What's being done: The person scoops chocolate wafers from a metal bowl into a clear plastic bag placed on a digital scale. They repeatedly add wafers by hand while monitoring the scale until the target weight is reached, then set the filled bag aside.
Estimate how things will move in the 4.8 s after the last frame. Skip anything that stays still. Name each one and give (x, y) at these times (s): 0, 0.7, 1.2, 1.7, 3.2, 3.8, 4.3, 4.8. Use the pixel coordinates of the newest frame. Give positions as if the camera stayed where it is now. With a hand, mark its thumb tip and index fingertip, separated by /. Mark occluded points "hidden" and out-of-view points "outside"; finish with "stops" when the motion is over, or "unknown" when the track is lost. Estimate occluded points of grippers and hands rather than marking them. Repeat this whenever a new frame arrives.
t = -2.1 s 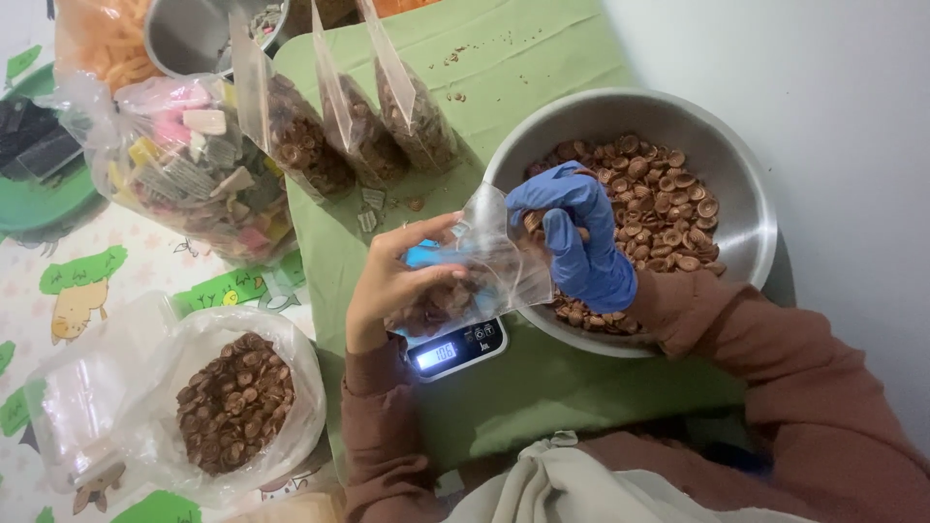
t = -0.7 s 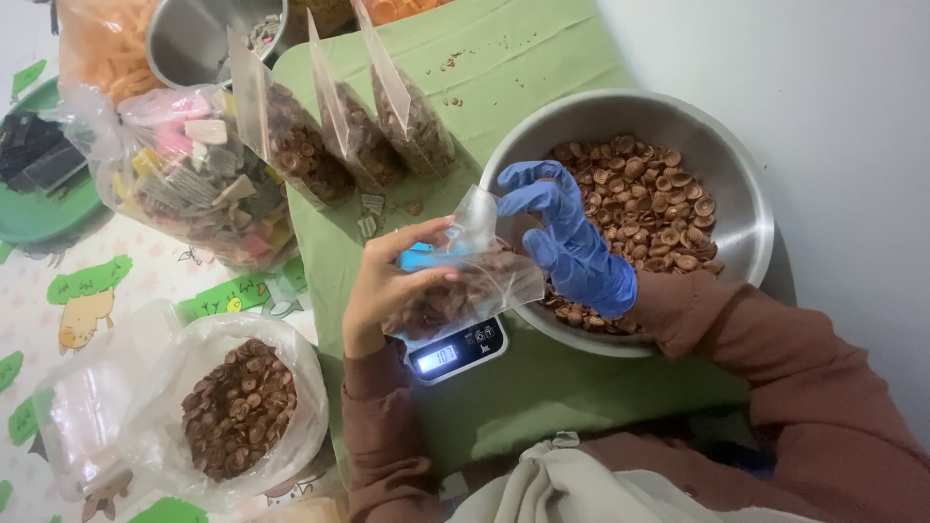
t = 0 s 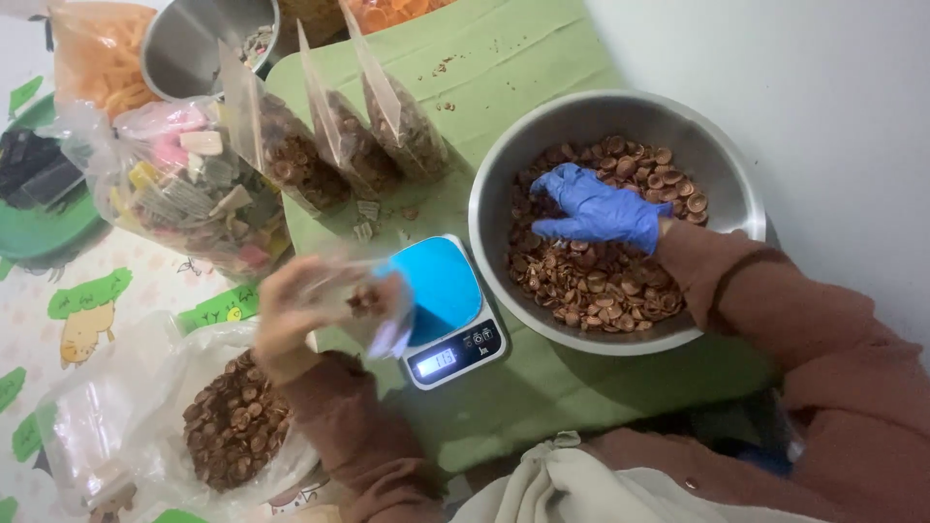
clear plastic bag with wafers: (356, 302) (419, 286) (427, 285) (443, 280) (454, 284) (469, 280) (469, 267) (453, 253)
handful of chocolate wafers: hidden hidden (543, 219) (552, 185) (513, 232) hidden hidden hidden
left hand: (365, 317)/(357, 263) (405, 304)/(396, 241) (419, 296)/(408, 229) (435, 285)/(421, 221) (456, 284)/(443, 223) (499, 363)/(454, 202) (467, 325)/(427, 195) (454, 308)/(427, 212)
right hand: (530, 228)/(534, 190) (535, 284)/(503, 249) (514, 210)/(506, 204) (557, 124)/(539, 151) (527, 173)/(505, 188) (492, 212)/(492, 170) (481, 209)/(476, 181) (572, 224)/(570, 188)

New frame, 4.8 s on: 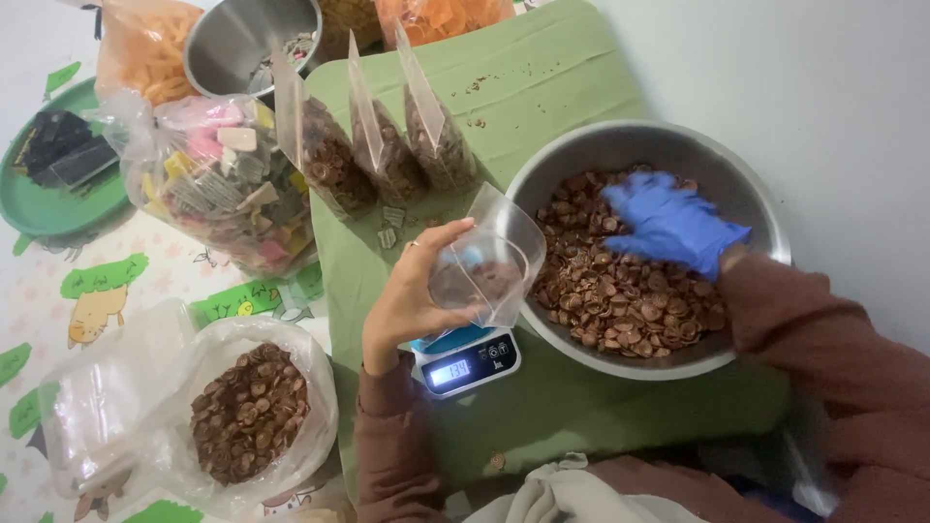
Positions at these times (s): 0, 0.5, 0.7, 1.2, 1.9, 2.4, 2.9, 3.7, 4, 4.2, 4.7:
clear plastic bag with wafers: (487, 264) (508, 265) stops
left hand: (482, 319)/(466, 222) (500, 318)/(493, 228) (498, 313)/(489, 226) (502, 313)/(491, 223) stops
right hand: (599, 246)/(599, 211) (587, 277)/(584, 204) (584, 272)/(584, 202) (587, 261)/(572, 220) (586, 253)/(560, 218) stops

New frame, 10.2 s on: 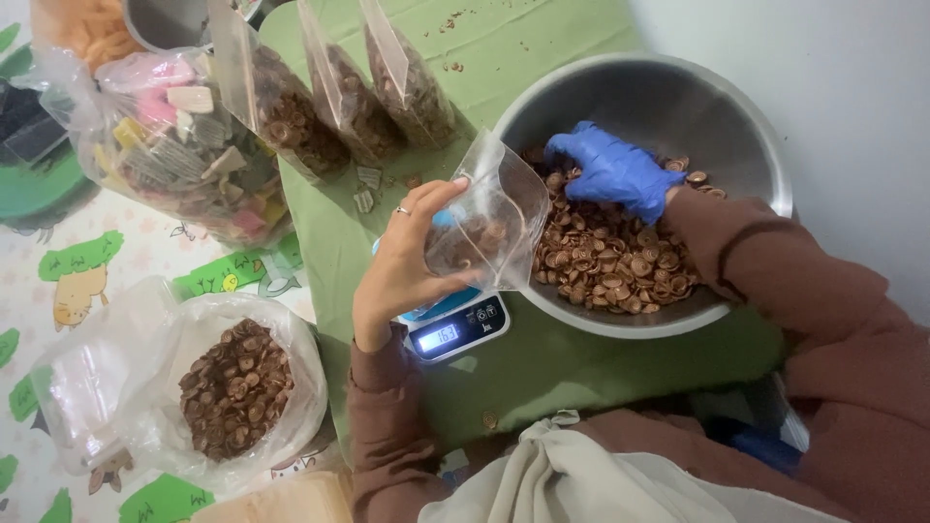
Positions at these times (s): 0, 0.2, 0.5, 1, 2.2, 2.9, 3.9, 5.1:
handful of chocolate wafers: hidden (563, 153) (563, 146) (573, 151) (546, 154) (541, 162) (538, 167) (544, 169)
right hand: (571, 198)/(549, 157) (551, 190)/(537, 142) (547, 161)/(539, 126) (561, 133)/(546, 125) (562, 112)/(549, 112) (532, 124)/(527, 126) (539, 124)/(526, 131) (558, 122)/(540, 141)

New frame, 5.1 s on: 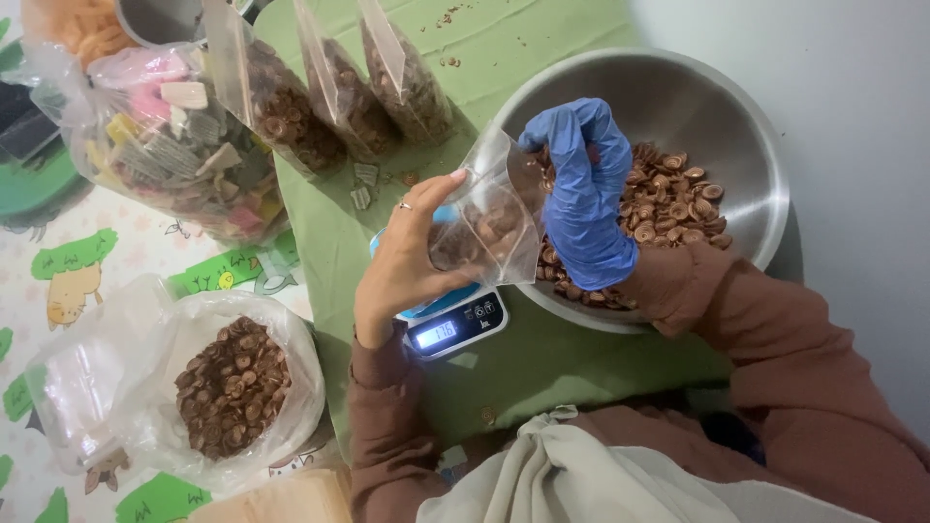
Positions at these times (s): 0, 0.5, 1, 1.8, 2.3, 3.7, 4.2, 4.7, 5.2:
handful of chocolate wafers: (543, 164) (537, 173) (522, 187) hidden hidden hidden hidden hidden hidden
left hand: (484, 272)/(462, 179) (481, 270)/(464, 179) (480, 286)/(462, 180) (502, 310)/(448, 177) (499, 293)/(443, 178) stops
right hand: (558, 116)/(540, 135) (569, 120)/(545, 109) (530, 131)/(512, 113) (456, 253)/(447, 187) (529, 174)/(518, 169) (541, 254)/(544, 176) (545, 248)/(556, 182) (541, 249)/(548, 196) (541, 247)/(547, 192)

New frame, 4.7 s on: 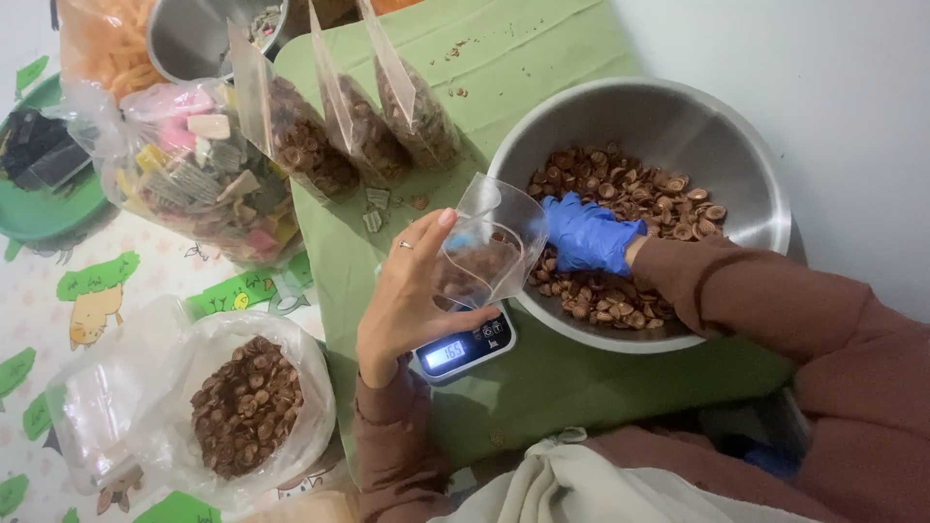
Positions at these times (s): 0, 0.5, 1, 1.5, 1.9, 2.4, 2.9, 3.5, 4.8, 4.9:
handful of chocolate wafers: hidden hidden hidden hidden (558, 208) (564, 187) (558, 181) (578, 168) (557, 182) (556, 182)
right hand: (546, 270)/(552, 219) (547, 269)/(552, 214) (544, 260)/(541, 218) (537, 252)/(523, 221) (530, 238)/(515, 201) (542, 190)/(537, 177) (544, 157)/(525, 155) (574, 122)/(550, 136) (571, 126)/(537, 141) (578, 127)/(545, 138)

